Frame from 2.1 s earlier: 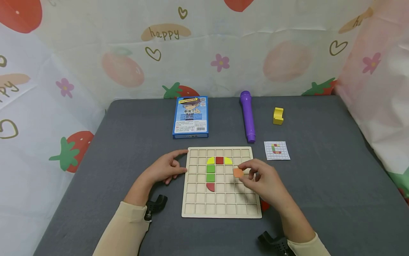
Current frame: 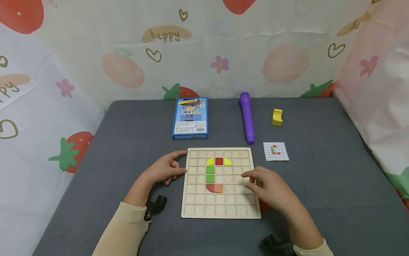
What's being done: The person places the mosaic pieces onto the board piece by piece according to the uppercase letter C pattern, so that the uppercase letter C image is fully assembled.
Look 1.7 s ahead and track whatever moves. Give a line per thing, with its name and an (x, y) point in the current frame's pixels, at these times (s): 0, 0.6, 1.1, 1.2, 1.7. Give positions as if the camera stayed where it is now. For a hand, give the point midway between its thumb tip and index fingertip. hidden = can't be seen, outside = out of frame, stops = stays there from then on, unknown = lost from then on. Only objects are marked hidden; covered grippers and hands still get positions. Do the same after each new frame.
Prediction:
red quarter-circle mosaic tile: (264, 206) (265, 205) (262, 192) (258, 188) hidden
right hand: (238, 178) (257, 202) (255, 191) (252, 187) unknown

